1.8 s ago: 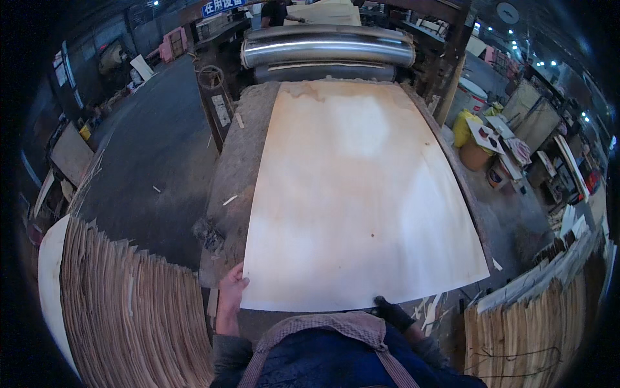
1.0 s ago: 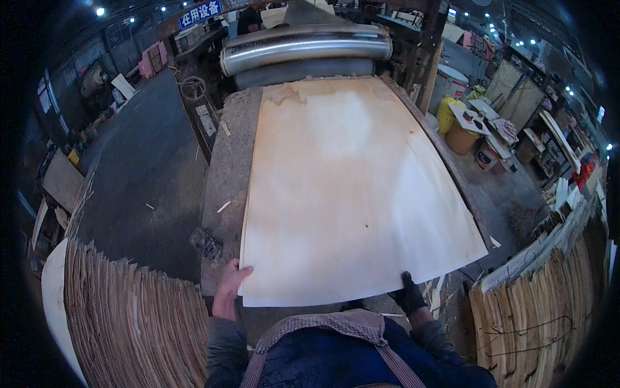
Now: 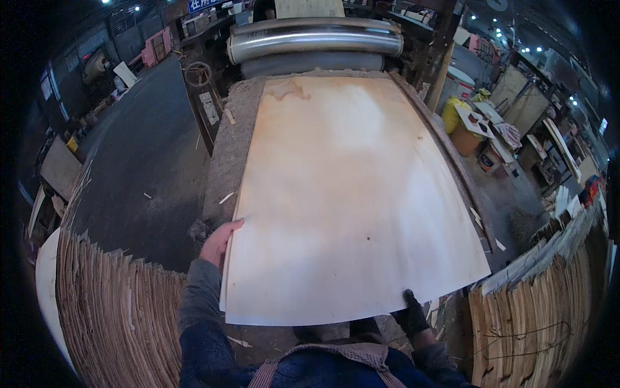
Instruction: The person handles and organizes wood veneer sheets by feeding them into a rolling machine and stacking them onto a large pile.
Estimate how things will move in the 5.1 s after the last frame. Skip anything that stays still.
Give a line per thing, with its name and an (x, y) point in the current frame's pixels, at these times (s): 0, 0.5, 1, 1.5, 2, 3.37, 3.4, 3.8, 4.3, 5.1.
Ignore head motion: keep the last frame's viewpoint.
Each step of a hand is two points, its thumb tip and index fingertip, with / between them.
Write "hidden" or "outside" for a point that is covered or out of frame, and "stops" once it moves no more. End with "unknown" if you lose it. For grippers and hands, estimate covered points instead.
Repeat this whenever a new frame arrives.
orange-stained veneer sheet: (345, 182) (402, 251) (341, 210) (320, 210) (312, 212) (367, 183) (364, 185) (367, 196) (305, 189) (305, 189)
left hand: (241, 225)/(250, 227) (233, 238)/(239, 222) (480, 288)/(482, 271) (163, 308)/(155, 307) (166, 325)/(171, 328) (337, 321)/(330, 314) (331, 326)/(324, 319) outside unknown
right hand: (409, 291)/(398, 287) (432, 274)/(425, 269) (443, 240)/(434, 236) (443, 212)/(431, 206) (436, 226)/(433, 221) (468, 203)/(466, 199) (467, 203)/(465, 199) (338, 231)/(328, 224) (187, 343)/(184, 345) unknown

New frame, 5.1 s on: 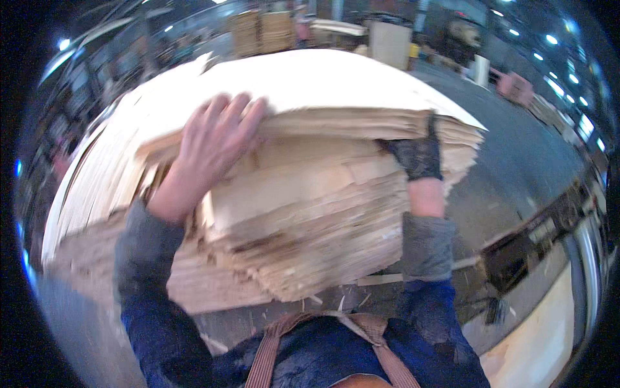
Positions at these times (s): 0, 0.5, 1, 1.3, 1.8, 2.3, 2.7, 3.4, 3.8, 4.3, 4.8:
pale veneer sheet with central brown streak: (310, 85) (331, 102) (375, 190) (384, 286) (357, 252) (329, 217) (331, 214) (407, 306) (495, 319) (535, 355) (531, 354)
left hand: (243, 135)/(246, 104) (239, 183)/(256, 159) (262, 317)/(279, 293) outside (251, 362)/(222, 354) (242, 346)/(213, 339) (188, 291)/(202, 290) (208, 330)/(225, 319) (290, 301)/(302, 287) (483, 305)/(476, 304) (487, 307)/(490, 293)
right hand: (406, 122)/(387, 118) (378, 132)/(375, 132) (424, 244)/(419, 236) (435, 348)/(439, 332) (409, 348)/(408, 340) (484, 285)/(483, 271) (485, 197)/(474, 197) (548, 300)/(546, 286) (544, 356)/(539, 354) unknown

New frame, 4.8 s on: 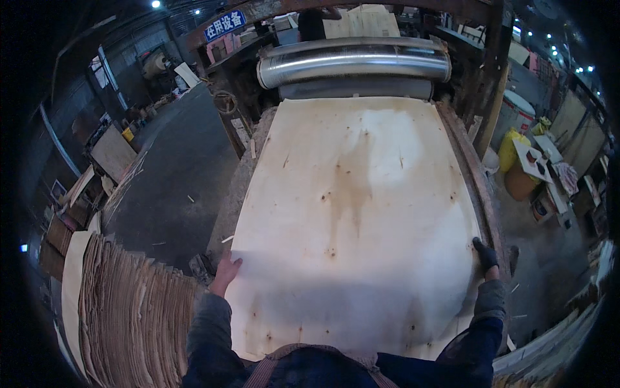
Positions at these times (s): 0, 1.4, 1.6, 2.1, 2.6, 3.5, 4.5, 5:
pale veneer sheet with central brown streak: (354, 209) (320, 229) (338, 204) (341, 151) (341, 151) hidden hidden hidden
brown-patched veneer sheet: hidden hidden (323, 336) (323, 336) (322, 259) (331, 187) (274, 121) hidden
pale blotchy veneer sheet: hidden hidden hidden hidden hidden (333, 311) (286, 272) (337, 185)
left hand: (238, 257)/(230, 246) (218, 253)/(220, 243) (230, 286)/(225, 275) (247, 306)/(236, 292) (228, 304)/(230, 288) (247, 312)/(231, 297) (205, 298)/(203, 273) (251, 313)/(230, 293)
right hand: (476, 240)/(478, 247) (344, 347)/(343, 344) (352, 304)/(349, 306) (338, 254)/(331, 247) (323, 358)/(321, 349) (343, 257)/(335, 254) (336, 360)/(323, 362) (343, 263)/(340, 262)

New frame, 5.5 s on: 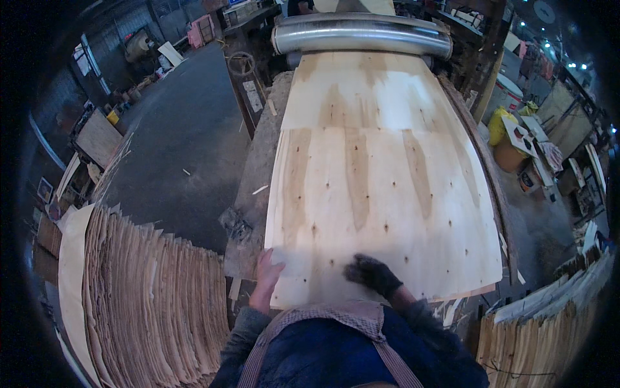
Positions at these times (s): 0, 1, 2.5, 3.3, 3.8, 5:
striped knotty veneer sheet: (383, 199) (367, 180) (376, 73) hidden hidden hidden
pale veneer sheet with thin streaks: hidden hidden (381, 197) (380, 138) (377, 96) hidden
pale veneer sheet with thin streaks: hidden hidden hidden (366, 267) (366, 267) (383, 125)
left hand: (282, 264)/(271, 250) (278, 260)/(273, 252) (270, 258)/(266, 244) (278, 264)/(261, 246) stops
right hand: (365, 260)/(355, 255) (387, 300)/(377, 305) (374, 288)/(364, 287) (376, 229)/(370, 226) (362, 237)/(355, 229) (376, 200)/(369, 198)

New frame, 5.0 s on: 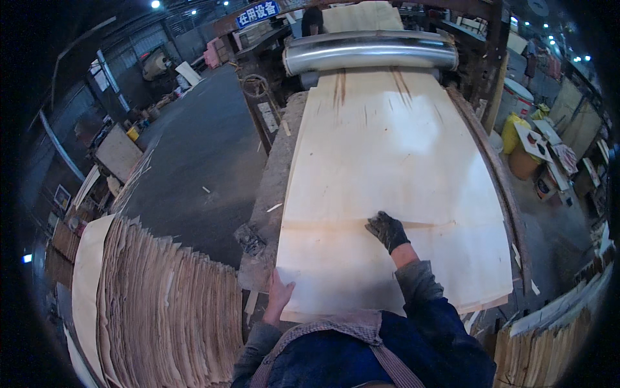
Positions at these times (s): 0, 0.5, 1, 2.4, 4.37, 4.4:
pale veneer sheet with thin streaks: (383, 144) (368, 109) hidden hidden hidden hidden
pale veneer sheet with thin streaks: (378, 267) (378, 221) (369, 200) (352, 98) hidden hidden
left hand: (291, 284)/(275, 269) (282, 281)/(279, 264) (271, 260)/(271, 241) (280, 267)/(279, 250) (282, 267)/(270, 252) (285, 272)/(271, 257)
right hand: (382, 217)/(375, 215) (366, 287)/(357, 285) (389, 301)/(379, 303) (385, 309)/(374, 313) (390, 273)/(380, 276) (386, 269)/(378, 271)

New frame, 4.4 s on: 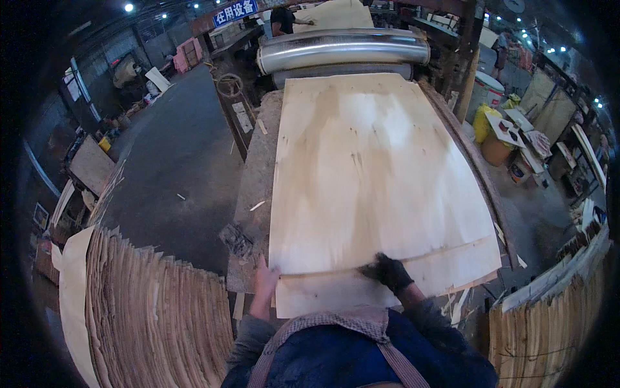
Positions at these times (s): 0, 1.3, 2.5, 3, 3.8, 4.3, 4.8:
orange-stained veneer sheet: hidden hidden (273, 236) (273, 236) (273, 236) (367, 202) (367, 173)
tan-shaded veneer sheet: (368, 167) (336, 80) hidden hidden hidden hidden hidden
long-grained veneer sheet: (354, 289) (355, 202) (302, 104) (302, 104) hidden hidden hidden
tan veneer sheet with white patches: hidden hidden (329, 241) (322, 212) (331, 90) stops
left hand: (273, 271)/(257, 257) (269, 268)/(267, 254) (280, 290)/(274, 279) (277, 284)/(273, 273) (288, 300)/(272, 287) (274, 285)/(271, 269) (268, 283)/(258, 269)
right hand: (374, 257)/(366, 260) (382, 297)/(371, 300) (362, 292)/(352, 292) (385, 309)/(385, 306) (354, 207)/(343, 205) (367, 298)/(357, 299) (378, 280)/(377, 276)

